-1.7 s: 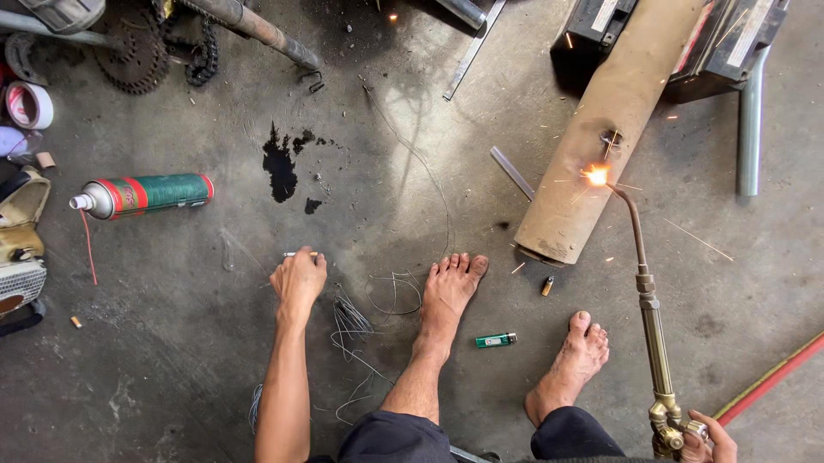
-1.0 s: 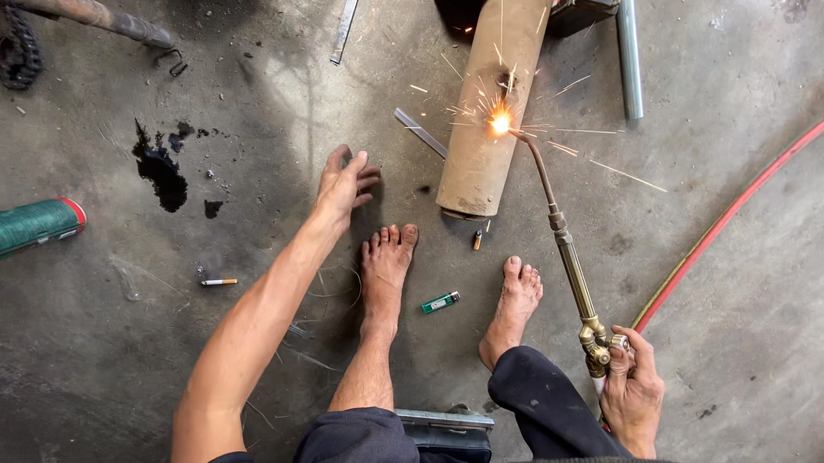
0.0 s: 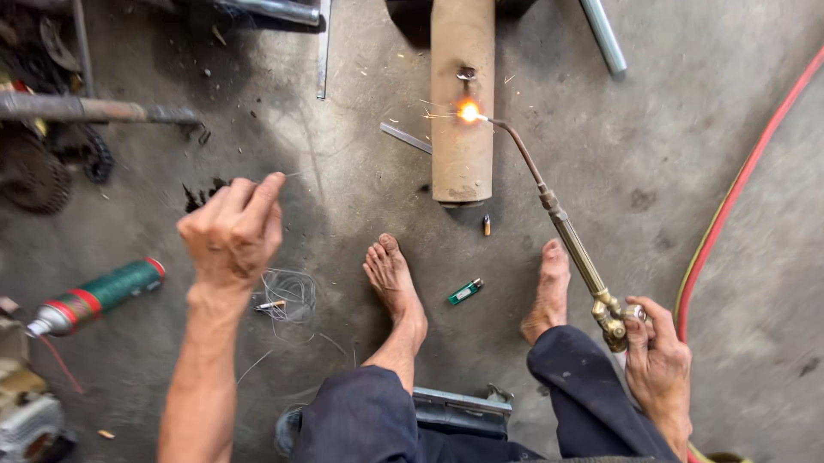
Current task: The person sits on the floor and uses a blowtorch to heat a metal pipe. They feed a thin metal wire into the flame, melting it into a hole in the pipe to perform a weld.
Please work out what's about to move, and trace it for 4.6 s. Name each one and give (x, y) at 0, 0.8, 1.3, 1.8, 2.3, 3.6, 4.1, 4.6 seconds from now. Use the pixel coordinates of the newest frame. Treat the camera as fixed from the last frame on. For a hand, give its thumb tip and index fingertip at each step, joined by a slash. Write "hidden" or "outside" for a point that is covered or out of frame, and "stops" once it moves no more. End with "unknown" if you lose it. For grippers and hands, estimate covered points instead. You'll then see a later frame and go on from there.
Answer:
brass gas welding torch: (574, 247) (528, 269) (509, 273) (507, 270) (503, 267) stops
thin coiled metal filler wire: (288, 176) (374, 171) (387, 179) (391, 179) (391, 177) (398, 180) stops
left hand: (264, 191)/(279, 180) (309, 184)/(332, 172) (337, 193)/(357, 174) (343, 192)/(361, 177) (346, 195)/(361, 173) (352, 192)/(366, 174) stops
right hand: (629, 319)/(631, 303) (555, 353)/(564, 339) (528, 356)/(539, 344) (522, 349)/(534, 338) (518, 346)/(531, 336) stops

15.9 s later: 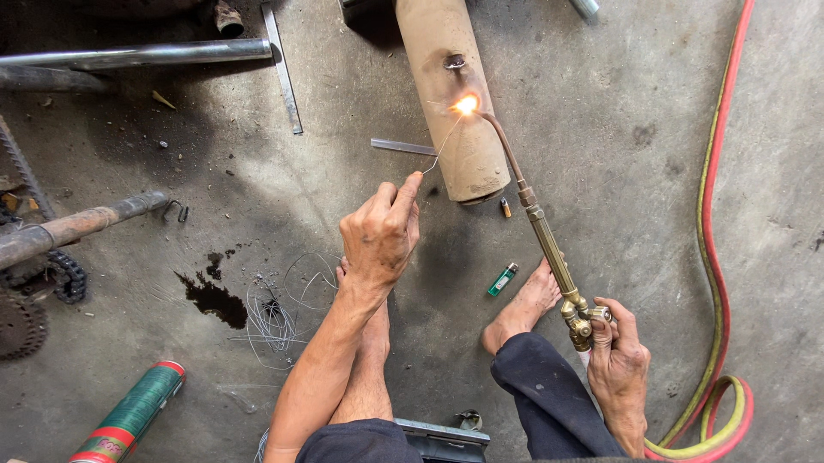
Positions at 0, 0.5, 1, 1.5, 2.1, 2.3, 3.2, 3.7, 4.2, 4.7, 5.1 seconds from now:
thin coiled metal filler wire: (433, 165) (435, 163) (436, 161) (436, 158) (437, 156) (437, 154) (437, 150) (439, 150) (442, 149) (402, 149) (413, 150)
left hand: (408, 201)/(417, 173) (409, 198)/(418, 171) (411, 197)/(420, 169) (412, 192)/(422, 167) (412, 191)/(422, 164) (411, 190)/(421, 165) (414, 186)/(423, 159) (416, 185)/(424, 158) (419, 183)/(427, 156) (386, 186)/(387, 177) (383, 188)/(389, 167)

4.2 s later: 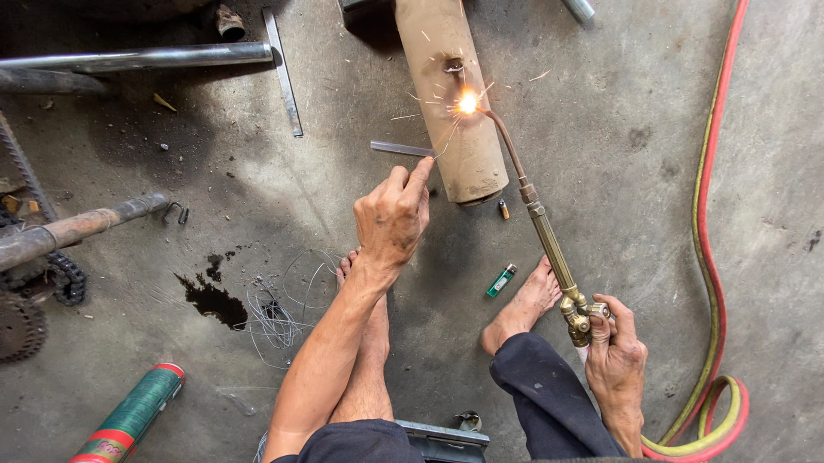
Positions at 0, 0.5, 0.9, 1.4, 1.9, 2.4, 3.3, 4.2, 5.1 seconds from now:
thin coiled metal filler wire: (442, 152) (403, 152) (414, 153) (422, 154) (423, 154) (426, 152) (432, 148) stops
left hand: (419, 185)/(428, 159) (387, 188)/(388, 179) (384, 191)/(390, 170) (391, 183)/(398, 164) (392, 184)/(400, 164) (396, 180)/(403, 161) (398, 176)/(406, 158) (401, 172)/(408, 157) (405, 171)/(413, 153)

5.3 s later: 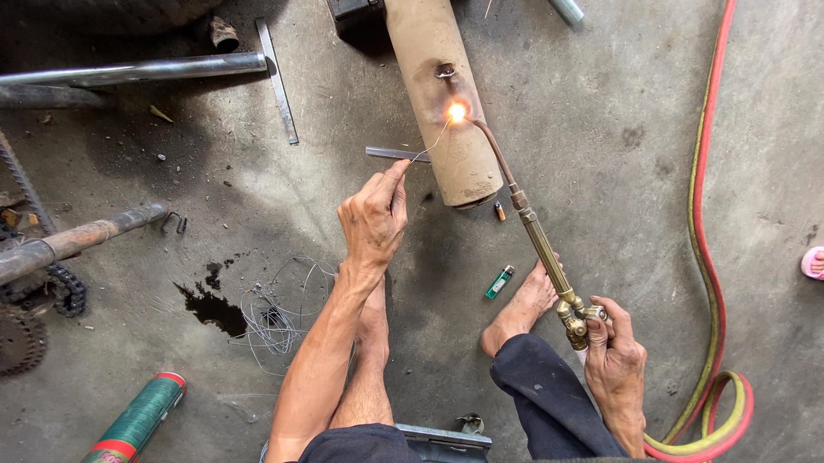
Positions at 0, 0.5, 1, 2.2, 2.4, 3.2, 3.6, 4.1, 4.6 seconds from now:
brass gas welding torch: (543, 247) (541, 245) (542, 245) (542, 244) (541, 243) (543, 245) (541, 244) (542, 242) (558, 265)
thin coiled metal filler wire: (427, 149) (429, 149) (430, 148) (430, 146) (431, 145) (435, 144) (436, 143) (436, 141) (370, 211)
left hand: (399, 178)/(406, 161) (401, 178)/(408, 161) (403, 177)/(410, 160) (407, 173)/(412, 155) (408, 173)/(413, 155) (411, 171)/(416, 154) (412, 170)/(418, 154) (413, 168)/(417, 151) (363, 257)/(380, 238)
right hand: (593, 318)/(595, 302) (592, 318)/(593, 301) (592, 317)/(595, 300) (592, 316)/(594, 298) (591, 316)/(594, 297) (592, 317)/(595, 299) (592, 316)/(595, 298) (592, 315)/(595, 297) (619, 340)/(604, 320)

